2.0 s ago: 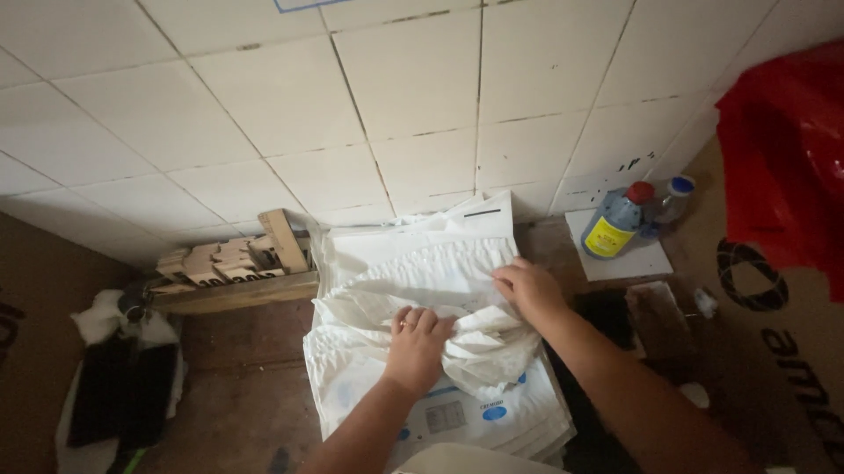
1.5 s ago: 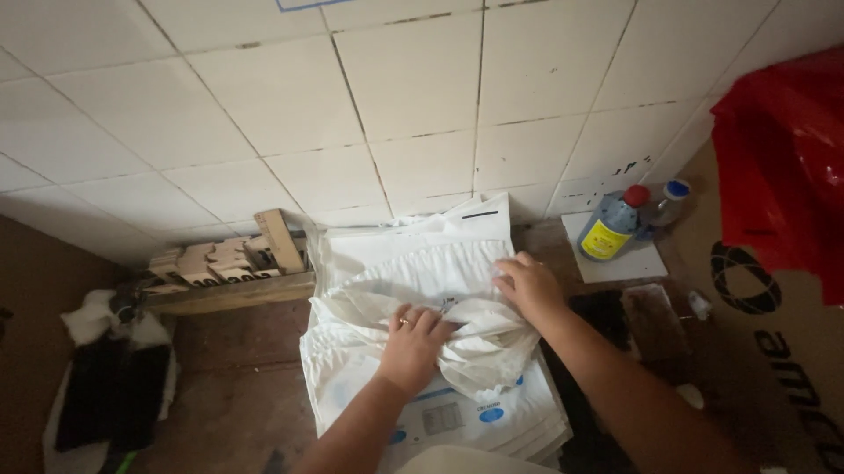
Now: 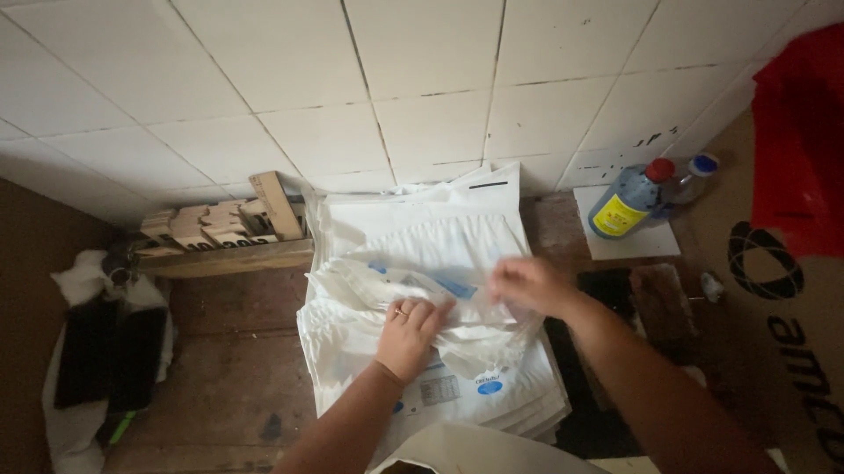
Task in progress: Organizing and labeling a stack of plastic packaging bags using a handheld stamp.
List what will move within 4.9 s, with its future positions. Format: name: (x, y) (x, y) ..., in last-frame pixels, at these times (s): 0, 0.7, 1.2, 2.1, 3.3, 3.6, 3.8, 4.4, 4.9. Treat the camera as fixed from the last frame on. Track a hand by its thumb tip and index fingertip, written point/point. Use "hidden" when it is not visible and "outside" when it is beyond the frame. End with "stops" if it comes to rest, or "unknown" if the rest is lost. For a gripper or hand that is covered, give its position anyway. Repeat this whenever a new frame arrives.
ink bottle with yellow label: (625, 205) (625, 205) (625, 205) (625, 205) (625, 205) (625, 205) (625, 205) (621, 210) (567, 303)
red ink bottle cap: (659, 170) (659, 170) (659, 170) (659, 170) (659, 170) (659, 170) (659, 170) (648, 178) (614, 287)
left hand: (436, 320)/(448, 308) (438, 317)/(445, 314) (430, 323)/(446, 303) (441, 324)/(449, 312) (429, 336)/(422, 287) (446, 327)/(418, 271) (449, 332)/(421, 277) (459, 349)/(444, 294) (592, 359)/(560, 265)
right hand: (487, 287)/(488, 283) (487, 329)/(489, 322) (489, 269)/(496, 268) (485, 339)/(478, 331) (619, 402)/(623, 366) (618, 376)/(631, 342) (633, 289)/(678, 246) (607, 219)/(656, 174) (560, 341)/(605, 273)

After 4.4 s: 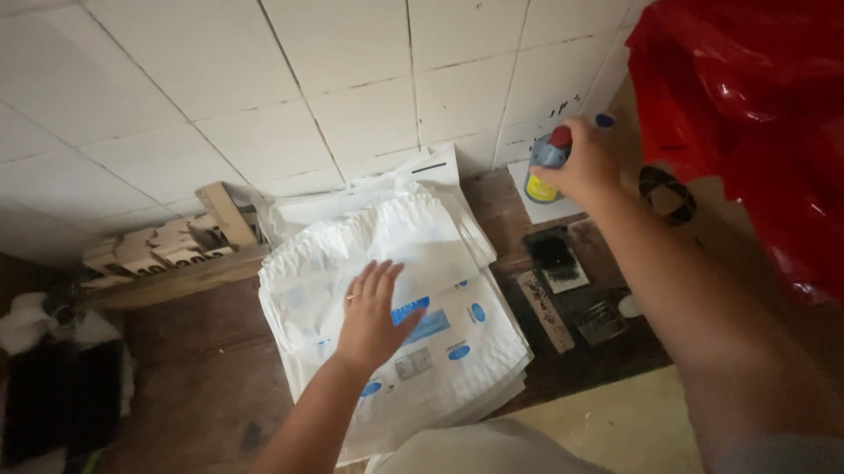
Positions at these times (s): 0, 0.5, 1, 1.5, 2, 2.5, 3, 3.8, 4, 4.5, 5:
ink bottle with yellow label: (546, 170) (509, 250) (515, 281) (515, 315) (517, 292) (518, 291) (515, 292) (507, 296) stops
red ink bottle cap: (561, 136) (538, 219) (550, 252) (561, 286) (568, 269) (563, 265) (564, 263) (633, 232) (646, 228) (625, 249) (666, 241)
left hand: (424, 316)/(402, 267) (534, 288)/(494, 213) (535, 309)/(506, 245) (530, 341)/(538, 296) (531, 320)/(513, 256) (534, 324)/(514, 254) (533, 323)/(514, 253) (528, 326)/(500, 260) stops
right hand: (534, 177)/(566, 130) (502, 274)/(529, 208) (536, 249)/(549, 253) (569, 297)/(547, 279) (551, 276)/(561, 276) (561, 281)/(554, 260) (559, 286)/(549, 245) (631, 257)/(618, 220) (647, 255)/(631, 214) (637, 269)/(609, 230) (675, 259)/(643, 220)

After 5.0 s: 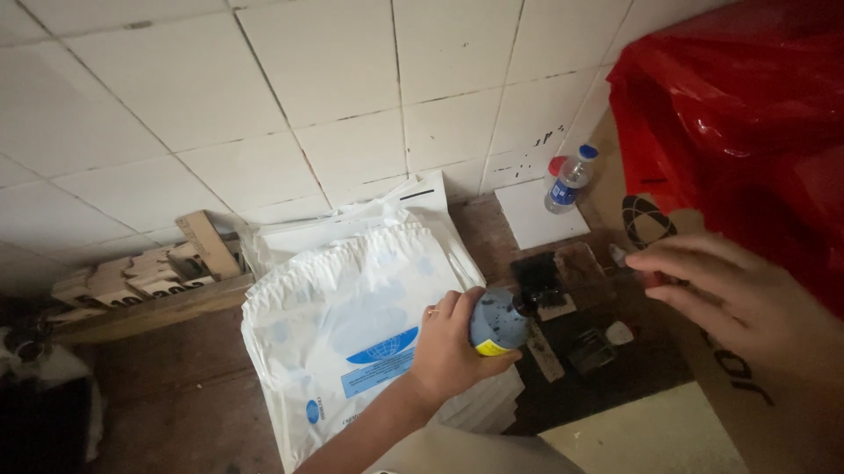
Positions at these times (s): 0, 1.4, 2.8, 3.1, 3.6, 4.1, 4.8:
ink bottle with yellow label: (494, 325) (494, 324) (486, 321) (462, 317) stops
red ink bottle cap: (654, 278) (650, 271) (654, 249) (603, 246) (586, 254) (584, 253) (580, 258)
left hand: (518, 360)/(487, 292) (515, 357)/(482, 291) (507, 354)/(475, 292) (487, 345)/(448, 288) stops
right hand: (664, 297)/(631, 257) (656, 288)/(627, 251) (649, 266)/(636, 233) (601, 258)/(591, 236) (582, 264)/(572, 244) (586, 261)/(574, 242) (584, 265)/(571, 248)

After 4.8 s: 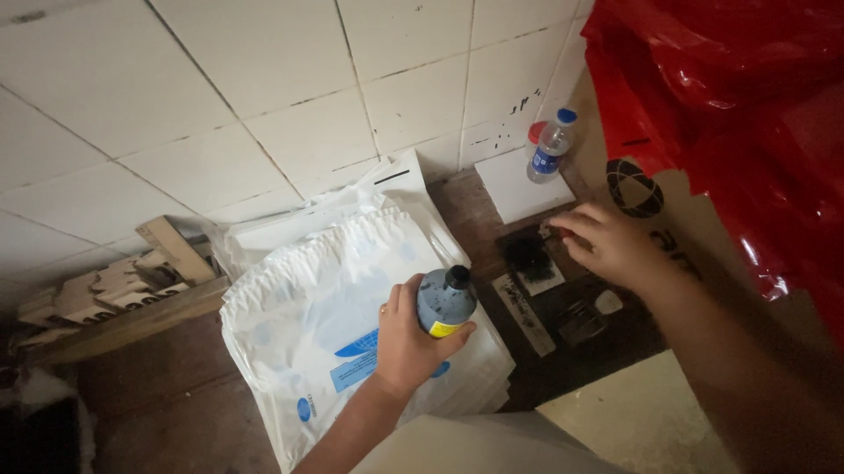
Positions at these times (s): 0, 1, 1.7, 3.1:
red ink bottle cap: (562, 230) (566, 226) (528, 265) (496, 302)
left hand: (474, 332)/(426, 276) (473, 331)/(430, 279) (479, 339)/(442, 284) (461, 338)/(444, 281)
right hand: (566, 237)/(552, 221) (571, 235)/(556, 215) (534, 285)/(507, 246) (500, 318)/(488, 283)

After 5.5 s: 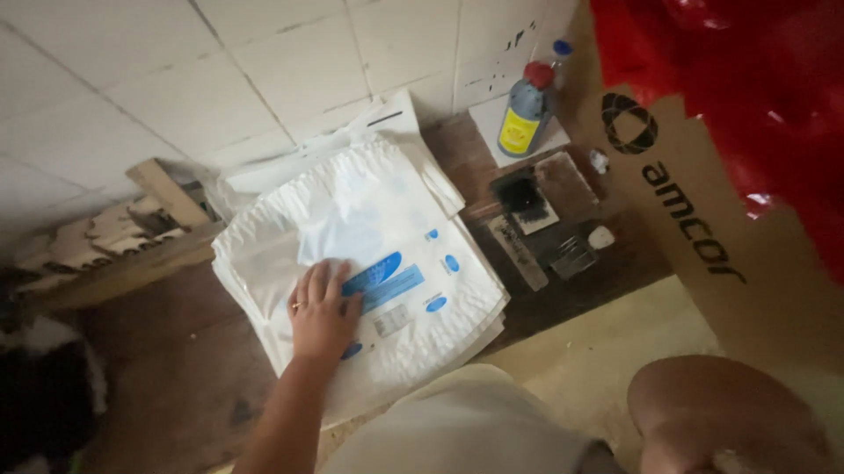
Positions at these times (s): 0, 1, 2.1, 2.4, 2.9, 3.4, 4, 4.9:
stack of white plastic bags with blue print: (359, 263) (359, 263) (359, 263) (359, 263) (359, 263) (359, 263) (359, 263) (368, 283)
metal hand stamp with red-tipped white handle: (582, 250) (575, 255) (535, 172) (535, 173) (543, 173) (428, 279) (408, 289) (508, 269)
left hand: (358, 301)/(346, 268) (357, 302)/(340, 272) (413, 347)/(392, 321) (413, 348)/(392, 322) (411, 351)/(390, 326) (442, 366)/(417, 324) (427, 370)/(410, 332) (411, 353)/(406, 342)
right hand: (659, 452)/(649, 446) (580, 233)/(594, 255) (532, 182)/(537, 149) (531, 181)/(537, 150) (546, 170)/(556, 144) (434, 289)/(432, 250) (414, 304)/(412, 266) (530, 270)/(540, 236)

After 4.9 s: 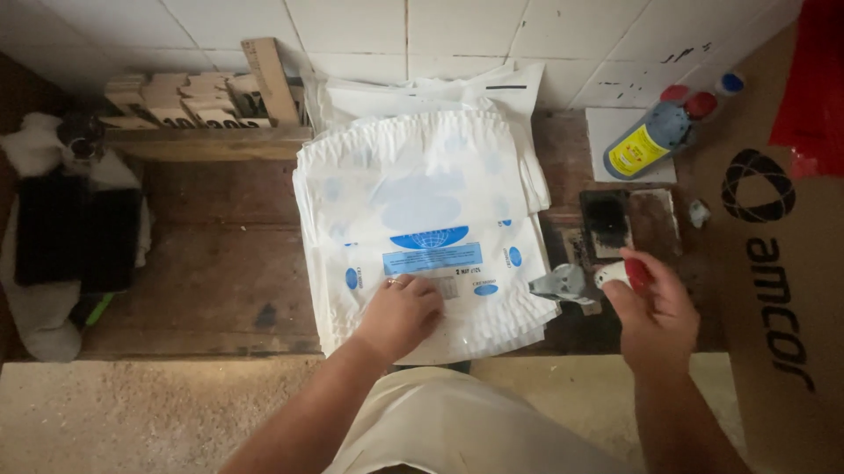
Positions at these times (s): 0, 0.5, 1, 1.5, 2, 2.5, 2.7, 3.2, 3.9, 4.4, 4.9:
metal hand stamp with red-tipped white handle: (589, 280) (510, 296) (506, 273) (530, 258) (535, 262) (600, 302) (603, 305) (559, 300) (547, 259) (603, 292) (487, 274)
left hand: (439, 320)/(438, 307) (428, 288)/(430, 289) (428, 289)/(430, 288) (442, 330)/(453, 324) (448, 323)/(452, 314) (441, 312)/(447, 307) (444, 323)/(454, 317) (435, 295)/(438, 291) (437, 322)/(438, 314) (443, 318)/(444, 314) (430, 288)/(429, 285)
right hand: (605, 290)/(629, 260) (506, 311)/(524, 276) (500, 280)/(520, 248) (563, 233)/(541, 239) (570, 240)/(546, 244) (638, 282)/(603, 272) (644, 285)/(607, 274) (568, 316)/(577, 281) (562, 265)/(578, 234) (632, 298)/(638, 270) (480, 287)/(494, 258)

